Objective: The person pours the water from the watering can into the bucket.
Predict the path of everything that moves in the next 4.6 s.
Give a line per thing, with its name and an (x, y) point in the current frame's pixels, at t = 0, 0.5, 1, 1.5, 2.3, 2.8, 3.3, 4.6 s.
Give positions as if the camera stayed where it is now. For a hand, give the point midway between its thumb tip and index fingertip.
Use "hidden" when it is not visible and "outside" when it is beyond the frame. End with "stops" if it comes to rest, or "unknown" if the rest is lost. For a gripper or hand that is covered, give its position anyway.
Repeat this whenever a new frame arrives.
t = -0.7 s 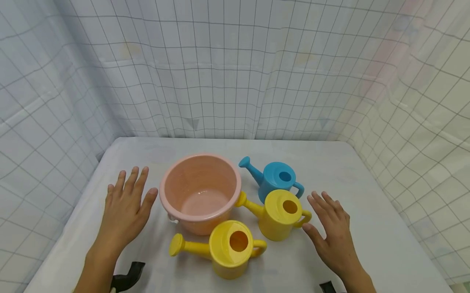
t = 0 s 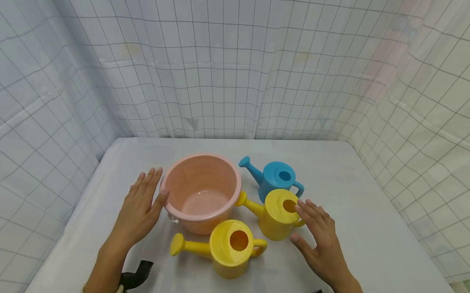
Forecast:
right hand: (284, 221) (273, 230) (265, 239) (259, 242) (250, 239) (246, 242) (247, 247) (254, 247)

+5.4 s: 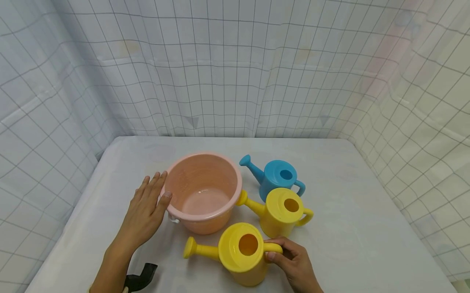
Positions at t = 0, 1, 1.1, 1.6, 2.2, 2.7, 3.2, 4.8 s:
yellow watering can: (243, 254) (261, 239) (263, 235) (272, 202) (275, 176) (274, 164) (273, 160) (271, 158)
right hand: (259, 246) (285, 225) (286, 220) (297, 193) (297, 168) (294, 154) (288, 147) (275, 141)

